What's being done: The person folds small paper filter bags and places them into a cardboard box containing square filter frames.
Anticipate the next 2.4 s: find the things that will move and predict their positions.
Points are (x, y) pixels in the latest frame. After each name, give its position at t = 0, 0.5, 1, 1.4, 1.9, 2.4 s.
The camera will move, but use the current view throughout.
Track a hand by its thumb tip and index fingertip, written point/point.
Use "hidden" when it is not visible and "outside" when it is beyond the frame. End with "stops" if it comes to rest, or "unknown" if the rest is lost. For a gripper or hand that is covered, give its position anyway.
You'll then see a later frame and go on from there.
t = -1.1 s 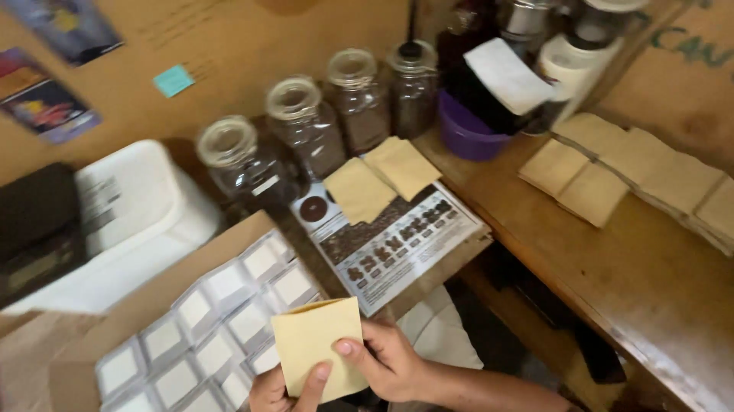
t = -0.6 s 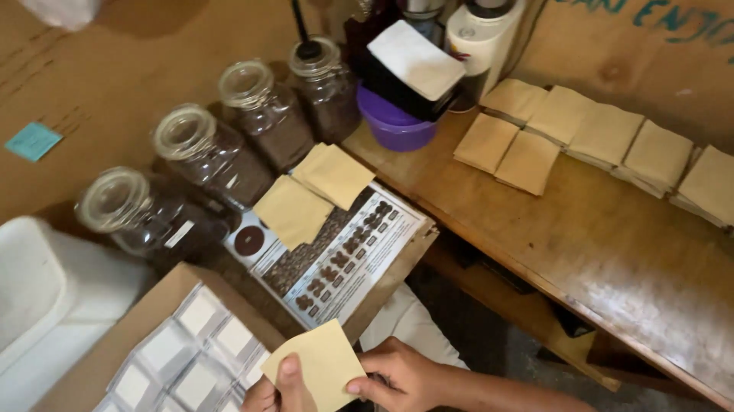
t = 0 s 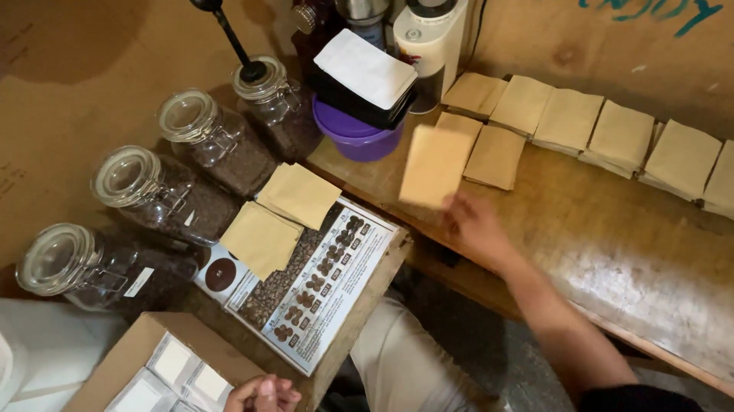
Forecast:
tan paper filter bag: (435, 167) (495, 157) stops
left hand: (270, 376)/(288, 385) (271, 383)/(283, 384) (269, 386)/(279, 384) (277, 397)/(277, 376) (275, 394)/(278, 381) outside
right hand: (449, 204)/(436, 212) (505, 170)/(506, 193) (502, 177)/(525, 172) (483, 187)/(480, 164) (482, 179)/(480, 177) (486, 185)/(484, 177)

